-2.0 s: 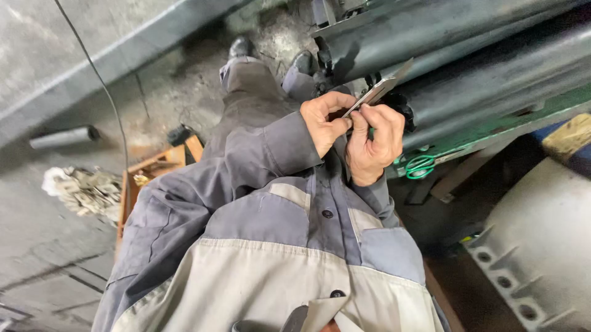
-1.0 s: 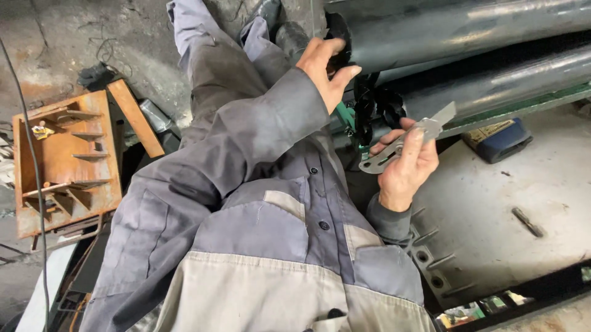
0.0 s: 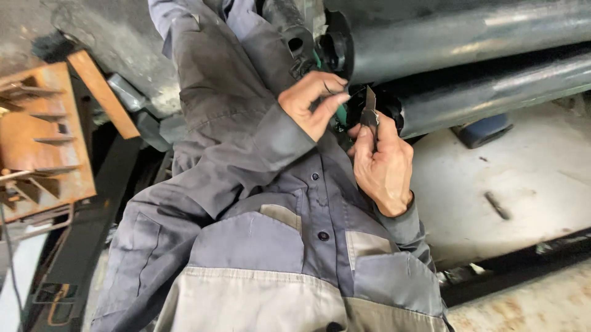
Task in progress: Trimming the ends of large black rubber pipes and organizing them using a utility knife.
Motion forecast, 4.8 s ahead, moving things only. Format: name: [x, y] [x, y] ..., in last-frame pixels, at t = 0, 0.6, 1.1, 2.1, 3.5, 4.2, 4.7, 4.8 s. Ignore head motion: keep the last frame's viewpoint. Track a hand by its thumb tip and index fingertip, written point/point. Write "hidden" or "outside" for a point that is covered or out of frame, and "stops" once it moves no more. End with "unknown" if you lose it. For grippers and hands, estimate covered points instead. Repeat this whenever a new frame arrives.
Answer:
metal folding utility knife: [369, 115] [338, 76] [336, 74] [338, 74] [334, 79] [333, 81] [336, 85] [336, 87]
wide ragged black rubber scrap: hidden [324, 69] [316, 56] [291, 44] [306, 47] stops
left hand: [344, 97]/[341, 91] [322, 89]/[320, 77] [317, 83]/[318, 69] [292, 86]/[287, 82] [308, 75]/[312, 50] [304, 72]/[307, 53] [306, 77]/[306, 58] [307, 77]/[307, 59]
right hand: [363, 127]/[365, 117] [335, 86]/[339, 96] [330, 84]/[337, 95] [329, 81]/[335, 87] [328, 87]/[332, 92] [322, 85]/[328, 93] [329, 89]/[332, 89] [325, 90]/[333, 86]

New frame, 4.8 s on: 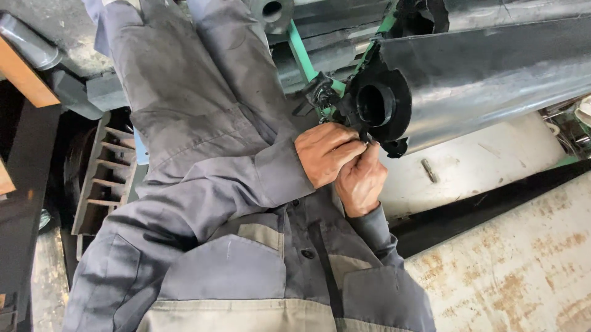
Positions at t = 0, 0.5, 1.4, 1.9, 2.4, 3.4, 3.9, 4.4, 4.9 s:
metal folding utility knife: [368, 145] [328, 147] [268, 150] [288, 111] [304, 79] [350, 150] [350, 145] [346, 143] [342, 132]
wide ragged black rubber scrap: [356, 131] [351, 131] [359, 87] [355, 88] [324, 90] [326, 98] [332, 109] [329, 106] [328, 105]
left hand: [352, 153]/[361, 144] [345, 159]/[360, 153] [368, 119]/[357, 94] [355, 117]/[365, 88] [326, 112]/[326, 107] [327, 116]/[335, 104] [322, 115]/[330, 106] stops
right hand: [355, 146]/[363, 142] [338, 137]/[346, 119] [267, 153]/[258, 158] [269, 64]/[261, 66] [301, 86]/[307, 82] [353, 148]/[360, 151] [351, 140]/[360, 146] [350, 139]/[355, 146] [342, 129]/[351, 135]

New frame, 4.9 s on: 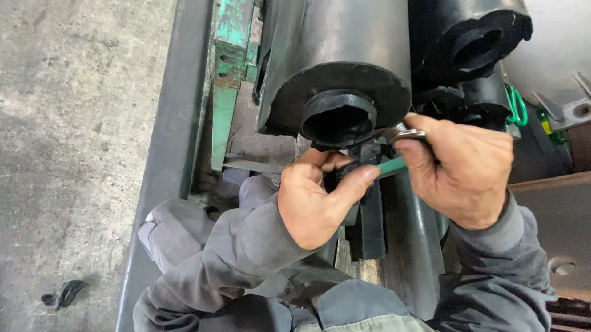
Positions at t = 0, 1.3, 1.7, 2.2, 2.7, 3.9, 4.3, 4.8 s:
metal folding utility knife: [404, 135] [371, 152] [359, 159] [383, 167] [361, 168] [338, 154] [334, 151] [316, 149]
wide ragged black rubber scrap: [358, 160] [346, 173] [361, 177] [282, 187] hidden hidden hidden hidden
left hand: [370, 175]/[361, 161] [354, 185]/[342, 166] [361, 192]/[346, 175] [292, 191]/[281, 184] [328, 174]/[318, 161] [328, 155]/[328, 160] [331, 155]/[328, 157] [325, 169]/[317, 175]
right hand: [396, 135]/[411, 116] [370, 162]/[374, 141] [360, 173]/[360, 151] [382, 169]/[379, 159] [361, 170]/[353, 161] [330, 154]/[330, 146] [322, 152]/[322, 150] [306, 154]/[306, 152]

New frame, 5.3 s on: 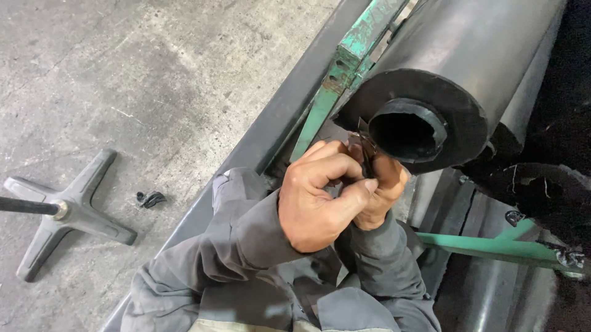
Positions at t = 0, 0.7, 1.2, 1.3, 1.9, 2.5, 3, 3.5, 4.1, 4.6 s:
metal folding utility knife: [366, 146] [348, 140] [333, 128] [332, 128] [326, 121] [318, 109] [313, 101] [311, 90] [356, 64] [271, 129]
thin black rubber strip: [364, 168] [353, 171] [338, 133] [335, 132] [330, 118] [341, 117] [346, 121] [346, 127] [355, 173] [285, 205]
left hand: [369, 187]/[359, 185] [363, 200]/[351, 199] [346, 189]/[338, 182] [346, 168]/[330, 156] [345, 121]/[345, 109] [358, 126]/[364, 120] [364, 126]/[366, 122] [365, 140]/[369, 131] [364, 162]/[387, 135] [296, 217]/[286, 211]
right hand: [351, 155]/[359, 142] [342, 162]/[354, 141] [322, 135]/[325, 119] [323, 132]/[325, 117] [296, 134]/[316, 116] [306, 109]/[304, 102] [293, 147]/[291, 141] [289, 164]/[286, 157] [282, 37]/[272, 17] [263, 138]/[265, 131]

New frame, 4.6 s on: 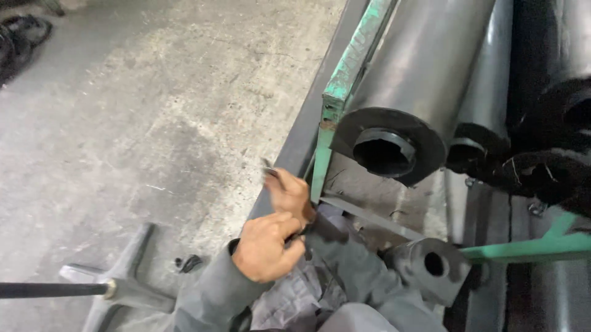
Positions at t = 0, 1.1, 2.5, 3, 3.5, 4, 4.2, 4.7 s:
metal folding utility knife: [272, 172] [327, 222] [331, 218] [347, 230] [449, 248] [468, 190] [464, 188] [452, 173]
left hand: [304, 243]/[295, 239] [325, 237]/[322, 221] [339, 237]/[327, 225] [342, 270]/[353, 242] [365, 205]/[381, 202] [371, 169]/[405, 155] [373, 171]/[402, 157] [373, 166]/[410, 148]
right hand: [266, 180]/[267, 175] [338, 236]/[327, 218] [330, 260]/[338, 213] [356, 247]/[345, 229] [442, 260]/[461, 230] [454, 215]/[492, 165] [452, 219]/[488, 167] [448, 215]/[471, 160]

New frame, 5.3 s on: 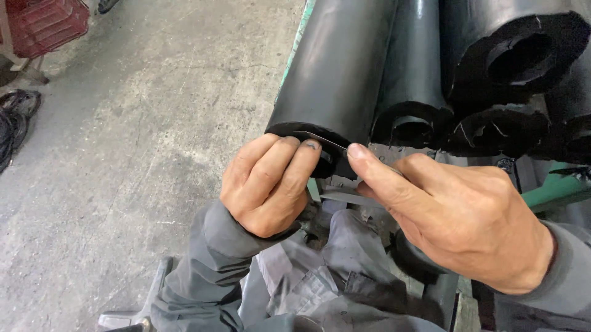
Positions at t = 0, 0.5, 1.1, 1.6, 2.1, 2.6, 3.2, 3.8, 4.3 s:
metal folding utility knife: [344, 151] [348, 152] [355, 155] [381, 163] [361, 166] [351, 163] [324, 151] [397, 168] [376, 163]
left hand: [292, 163]/[312, 143] [295, 167]/[314, 144] [319, 172]/[332, 148] [291, 158]/[308, 151] [292, 154]/[287, 143] [293, 147]/[279, 140] [284, 149]/[266, 143] [344, 161]/[319, 149] [325, 150]/[313, 148]
right hand: [377, 198]/[355, 148] [381, 197]/[359, 150] [374, 203]/[367, 150] [386, 194]/[398, 154] [370, 188]/[374, 151] [363, 189]/[359, 148] [358, 201]/[331, 144] [407, 200]/[412, 152] [388, 192]/[389, 148]

